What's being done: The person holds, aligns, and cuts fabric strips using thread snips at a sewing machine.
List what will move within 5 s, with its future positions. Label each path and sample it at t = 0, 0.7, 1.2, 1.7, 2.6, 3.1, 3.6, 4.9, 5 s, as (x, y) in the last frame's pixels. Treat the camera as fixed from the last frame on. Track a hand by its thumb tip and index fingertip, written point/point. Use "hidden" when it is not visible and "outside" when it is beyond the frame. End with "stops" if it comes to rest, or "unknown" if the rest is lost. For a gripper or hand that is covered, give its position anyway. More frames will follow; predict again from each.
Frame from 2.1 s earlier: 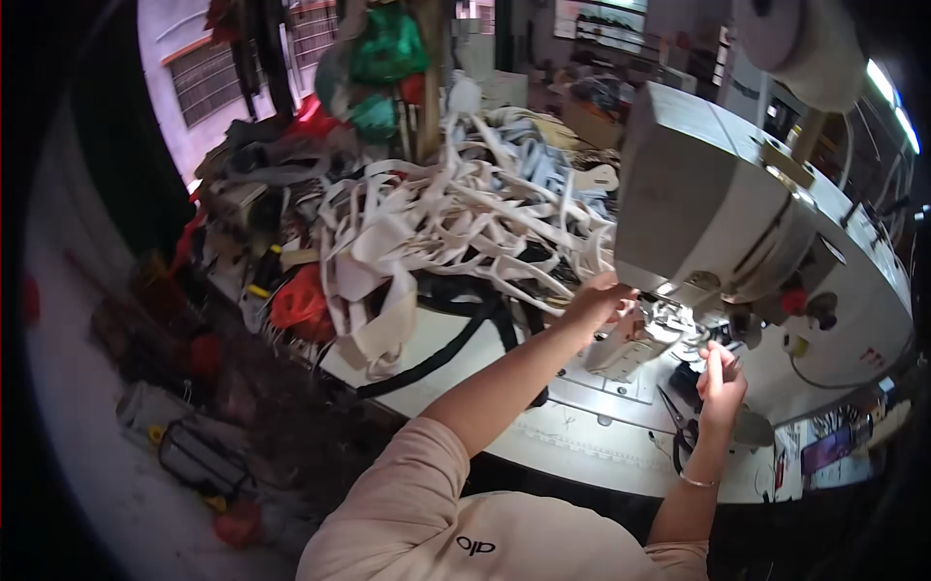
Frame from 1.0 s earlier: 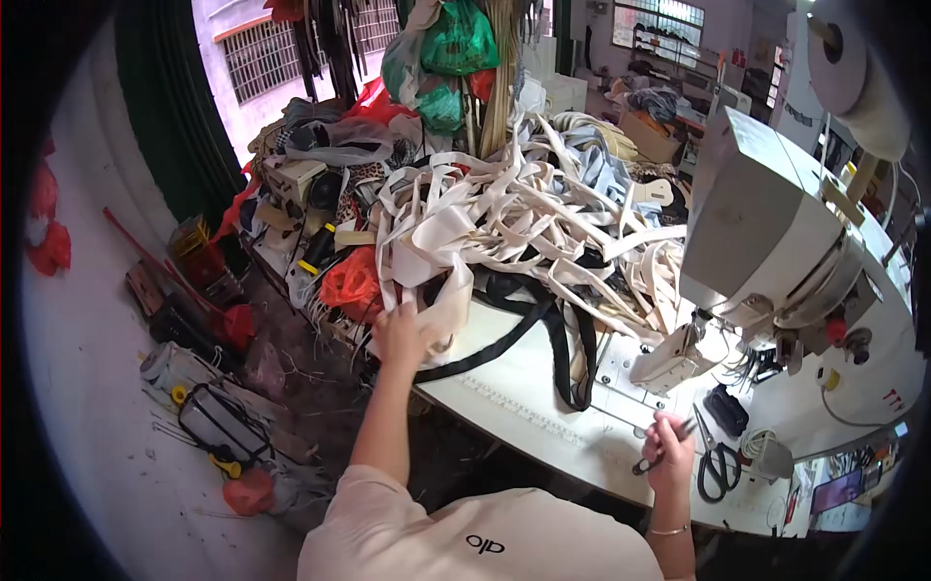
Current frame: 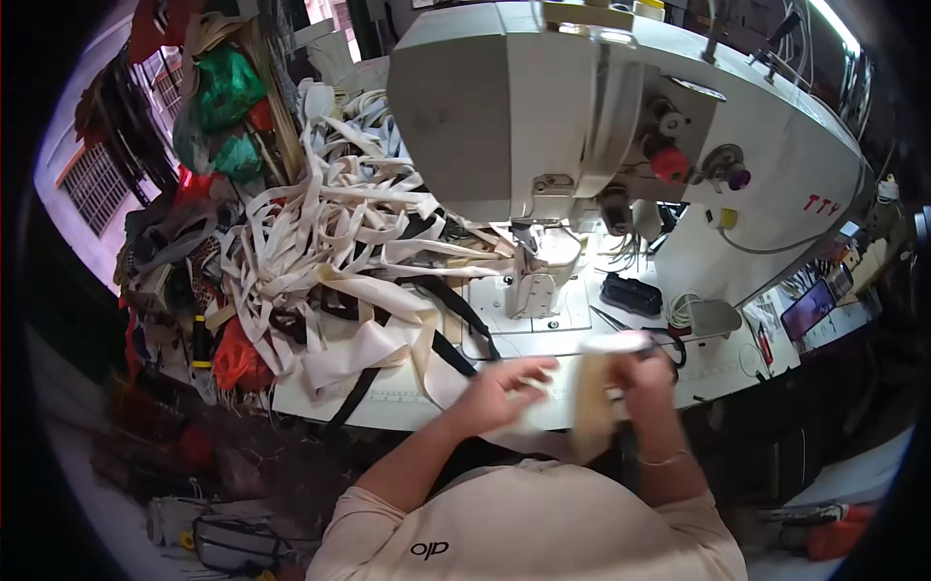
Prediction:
black thread snips: (649, 353) (556, 358) (574, 346) (581, 342) (579, 292) (579, 298) (707, 333) (597, 328) (583, 323)
wide cream fabric strip: (429, 356) (487, 390) (511, 382) (517, 387) (496, 354) (493, 356) (490, 352) (514, 353) (521, 360)
left hand: (545, 413)/(559, 378) (503, 353)/(508, 351) (527, 362)/(530, 365) (530, 371)/(532, 370) (526, 263)/(531, 264) (523, 254)/(528, 252) (519, 250)/(522, 251) (521, 279)/(524, 288) (525, 282)/(529, 294)
right hand: (634, 353)/(631, 334) (526, 362)/(526, 351) (542, 345)/(542, 335) (548, 346)/(548, 350) (571, 280)/(574, 263) (569, 290)/(559, 268) (703, 320)/(708, 314) (579, 324)/(583, 315) (568, 324)/(573, 314)

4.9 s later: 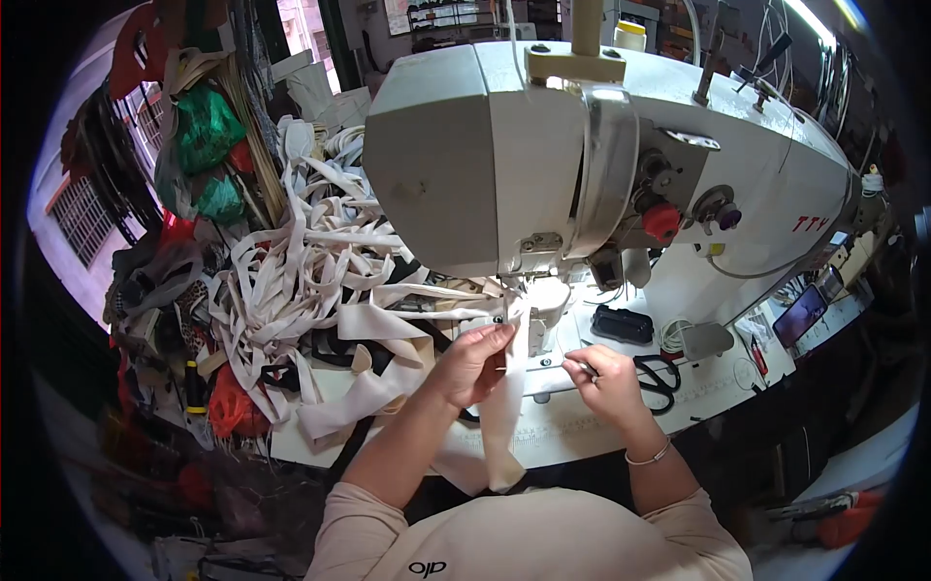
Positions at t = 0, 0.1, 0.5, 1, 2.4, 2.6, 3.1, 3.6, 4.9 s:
black thread snips: (586, 369) (572, 365) (565, 373) (572, 359) (569, 428) (569, 412) (577, 414) (560, 380) (573, 370)
wide cream fabric strip: (505, 399) (512, 406) (524, 399) (529, 402) (530, 403) (530, 394) (533, 400) (528, 386) (529, 377)
left hand: (507, 329)/(510, 337) (512, 332)/(516, 344) (515, 328)/(519, 341) (523, 378)/(525, 383) (526, 369)/(526, 370) (528, 352)/(528, 353) (524, 369)/(527, 370) (516, 372)/(518, 372) (518, 338)/(523, 339)
right hand: (568, 367)/(571, 358) (557, 368)/(561, 358) (533, 376)/(533, 366) (554, 362)/(555, 352) (538, 433)/(536, 428) (537, 418)/(535, 413) (554, 416)/(550, 395) (547, 376)/(541, 360) (540, 378)/(540, 380)

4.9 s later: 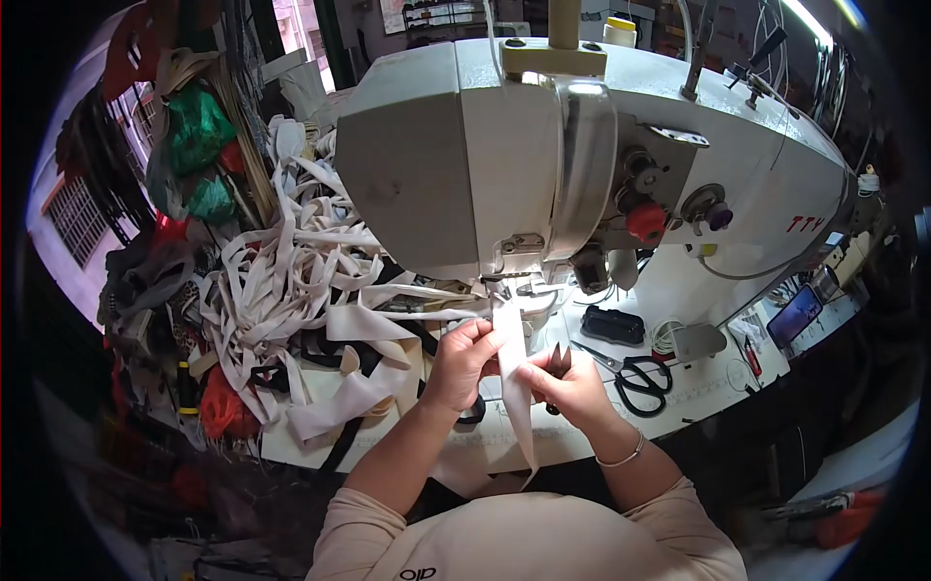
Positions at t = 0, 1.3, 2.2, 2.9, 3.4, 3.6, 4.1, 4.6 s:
black thread snips: (559, 370) (631, 392) (555, 472) (556, 459) (554, 433) (550, 414) (553, 482) (559, 431)
wide cream fabric strip: (514, 378) (480, 400) (520, 402) (515, 397) (515, 387) (513, 381) (520, 409) (515, 418)
left hand: (502, 337)/(507, 338) (150, 354)/(153, 346) (504, 341)/(512, 340) (508, 357)/(510, 357) (501, 336)/(510, 335) (505, 335)/(511, 331) (523, 466)/(525, 460) (515, 491)/(520, 478)
right hand: (525, 378)/(524, 381) (653, 347)/(640, 351) (534, 468)/(534, 473) (529, 463)/(527, 468) (526, 437)/(521, 440) (524, 421)/(519, 423) (532, 491)/(529, 490) (531, 445)/(529, 437)

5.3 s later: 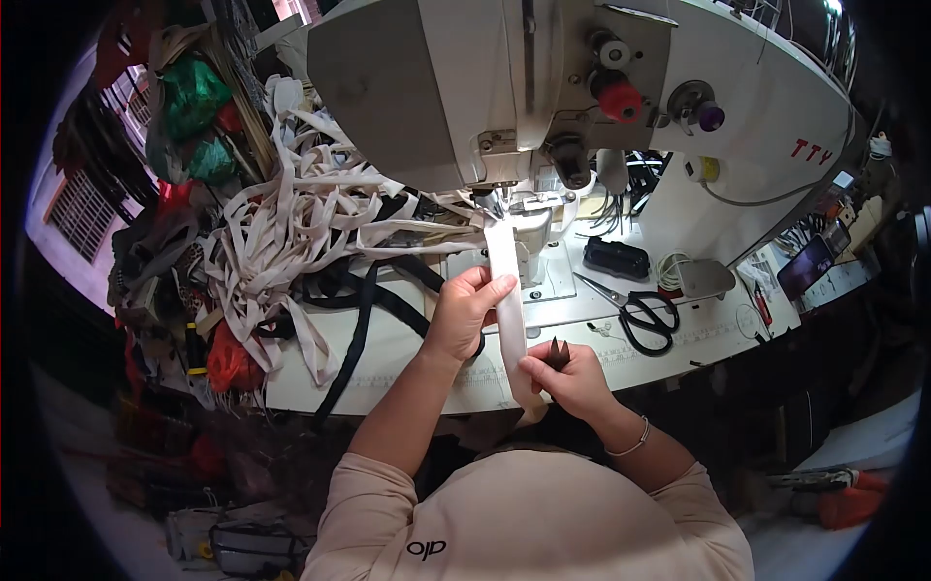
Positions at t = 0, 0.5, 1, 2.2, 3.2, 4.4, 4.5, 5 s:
black thread snips: (556, 360) (558, 364) (559, 357) (553, 362) (557, 397) (552, 346) stops
wide cream fabric strip: (511, 327) (510, 320) (511, 317) (511, 309) (515, 342) (508, 308) stops
right hand: (528, 366)/(524, 367) (529, 371)/(525, 372) (527, 363)/(525, 364) (525, 368)/(523, 364) (529, 404)/(527, 403) (520, 352)/(518, 354) unknown

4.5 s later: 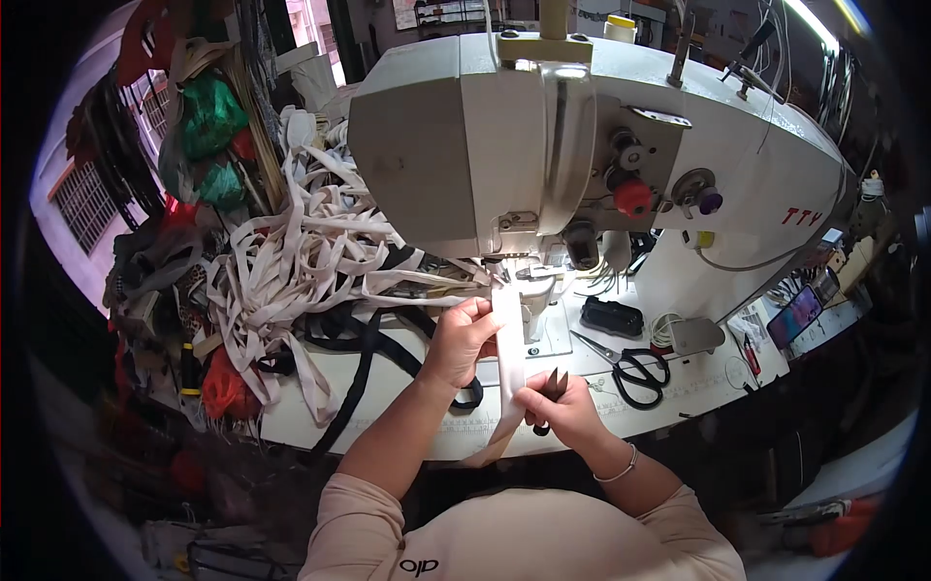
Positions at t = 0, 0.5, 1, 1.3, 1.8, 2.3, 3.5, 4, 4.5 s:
black thread snips: (551, 404) (555, 405) (543, 426) (542, 428) (544, 450) (553, 441) (553, 430) (554, 407) (548, 410)
wide cream fabric strip: (511, 366) (514, 372) (509, 368) (508, 382) (510, 405) (514, 392) (512, 378) stops
left hand: (503, 316)/(507, 314) (509, 349)/(512, 346) (511, 429)/(506, 421) (487, 493)/(490, 476) (485, 496)/(495, 479) (507, 418)/(512, 416) (510, 330)/(513, 330) (508, 312)/(514, 309) (510, 347)/(513, 346)

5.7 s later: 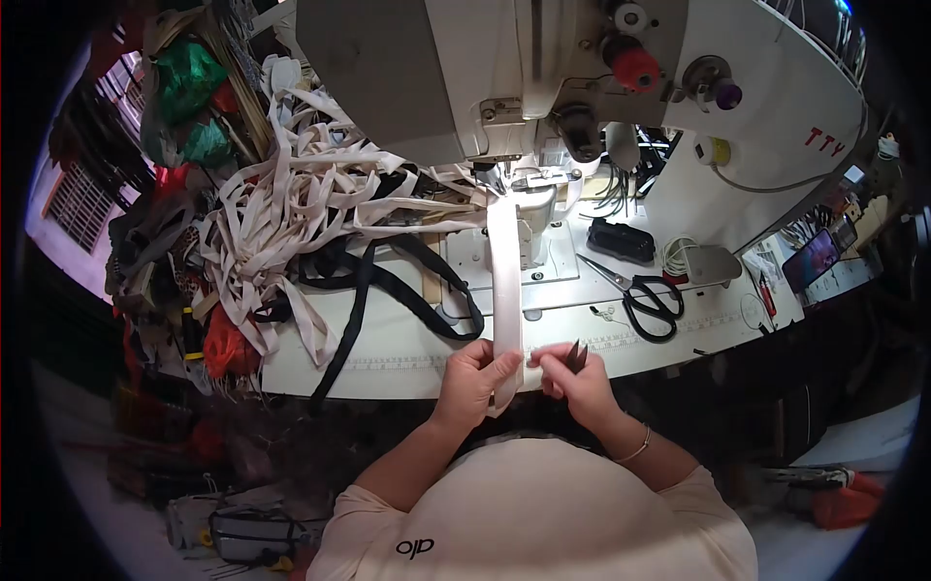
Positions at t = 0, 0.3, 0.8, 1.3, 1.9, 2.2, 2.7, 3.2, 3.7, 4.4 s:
black thread snips: (573, 363) (559, 347) (565, 343) (558, 296) (551, 278) (565, 304) (557, 299) (543, 345) (556, 357) (565, 366)
wide cream fabric strip: (506, 308) (511, 307) (514, 304) (508, 292) (500, 279) (513, 283) (509, 278) (504, 307) (517, 320) (516, 306)
left hand: (513, 354)/(513, 360) (514, 355)/(513, 355) (507, 269)/(517, 269) (498, 235)/(506, 234) (499, 249)/(503, 251) (507, 268)/(513, 270) (509, 280)/(511, 275) (503, 424)/(502, 412) (493, 275)/(494, 263) (503, 254)/(513, 247)
right hand: (540, 367)/(535, 365) (527, 345)/(525, 344) (529, 347)/(531, 348) (521, 296)/(521, 299) (518, 278)/(516, 281) (532, 305)/(530, 305) (525, 300)/(524, 301) (511, 347)/(510, 348) (526, 361)/(526, 361) (531, 375)/(529, 373)

